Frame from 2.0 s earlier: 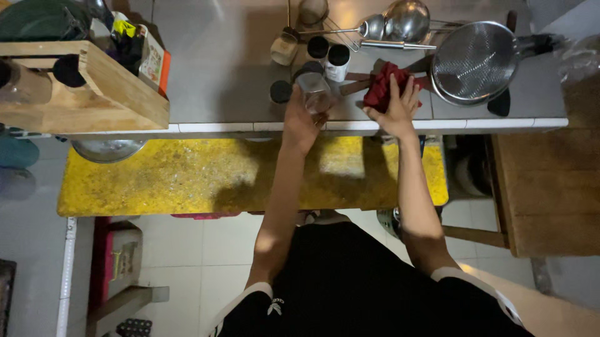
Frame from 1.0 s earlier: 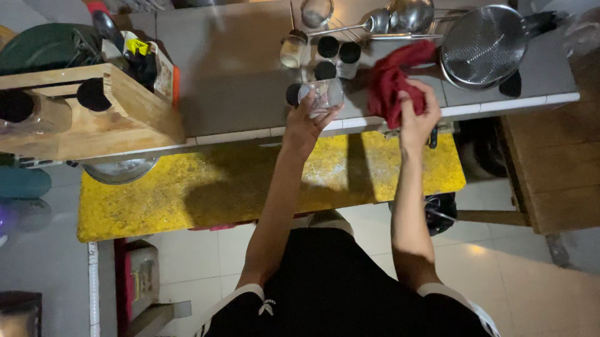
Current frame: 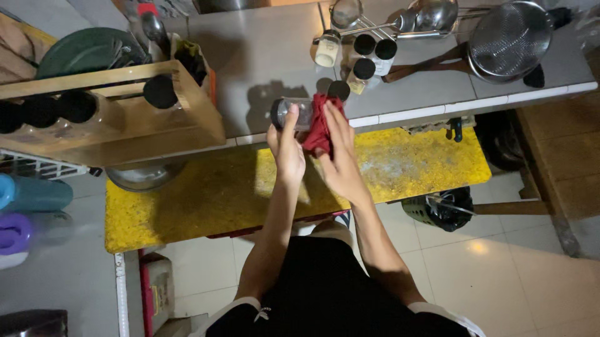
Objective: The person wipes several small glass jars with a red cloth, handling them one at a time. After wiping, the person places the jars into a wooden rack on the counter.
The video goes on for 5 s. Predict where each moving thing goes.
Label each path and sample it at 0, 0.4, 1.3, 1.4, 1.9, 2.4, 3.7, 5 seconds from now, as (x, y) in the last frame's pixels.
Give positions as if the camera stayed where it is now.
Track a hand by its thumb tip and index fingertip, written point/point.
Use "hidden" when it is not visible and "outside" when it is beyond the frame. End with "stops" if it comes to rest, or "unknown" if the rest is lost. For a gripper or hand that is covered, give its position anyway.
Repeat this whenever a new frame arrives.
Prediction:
clear glass jar with black lid: (293, 113) (295, 117) (285, 122) (287, 124) (289, 124) (287, 121) (298, 123) (354, 110)
red cloth: (322, 126) (321, 142) (313, 136) (318, 137) (319, 135) (321, 139) (332, 129) (391, 121)
left hand: (292, 109)/(292, 104) (298, 115)/(287, 97) (287, 120)/(270, 102) (293, 122)/(269, 103) (294, 123)/(270, 103) (296, 121)/(266, 99) (306, 123)/(276, 96) (366, 111)/(331, 84)
right hand: (321, 150)/(325, 110) (328, 137)/(329, 122) (309, 141)/(321, 122) (318, 137)/(325, 122) (325, 115)/(327, 104) (319, 125)/(325, 113) (335, 113)/(338, 106) (397, 109)/(400, 102)

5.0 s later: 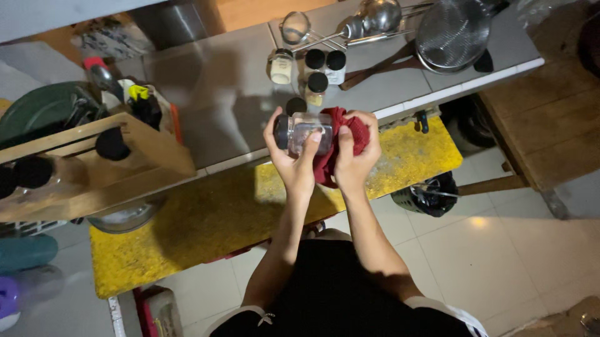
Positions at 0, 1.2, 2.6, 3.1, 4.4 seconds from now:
clear glass jar with black lid: (305, 134) (312, 132) (292, 151) (294, 160) (301, 143)
red cloth: (341, 140) (347, 136) (331, 164) (323, 170) (327, 172)
left hand: (316, 134)/(279, 112) (323, 135)/(284, 114) (295, 154)/(273, 131) (292, 160)/(262, 130) (296, 143)/(273, 114)
right hand: (345, 128)/(348, 121) (350, 121)/(351, 114) (336, 158)/(335, 134) (325, 158)/(320, 133) (324, 174)/(329, 158)

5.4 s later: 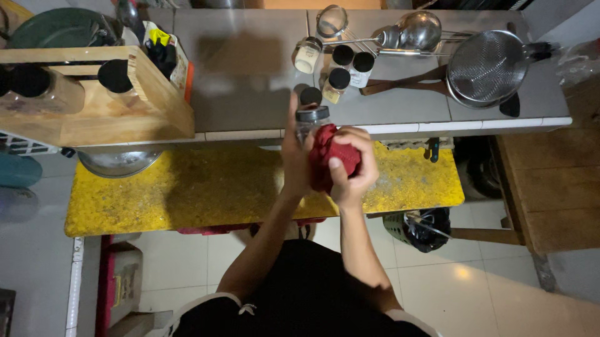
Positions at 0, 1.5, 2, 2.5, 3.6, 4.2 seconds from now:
clear glass jar with black lid: (313, 128) (335, 134) (314, 125) (313, 123) (300, 138) (278, 135)
red cloth: (334, 156) (359, 128) (341, 129) (342, 123) (331, 140) (302, 144)
left hand: (316, 127)/(294, 95) (340, 141)/(323, 90) (320, 116)/(303, 89) (319, 119)/(306, 101) (284, 138)/(277, 112) (272, 137)/(268, 117)
right hand: (332, 158)/(340, 140) (372, 102)/(372, 87) (336, 125)/(342, 99) (343, 114)/(350, 89) (345, 132)/(345, 114) (297, 155)/(308, 130)

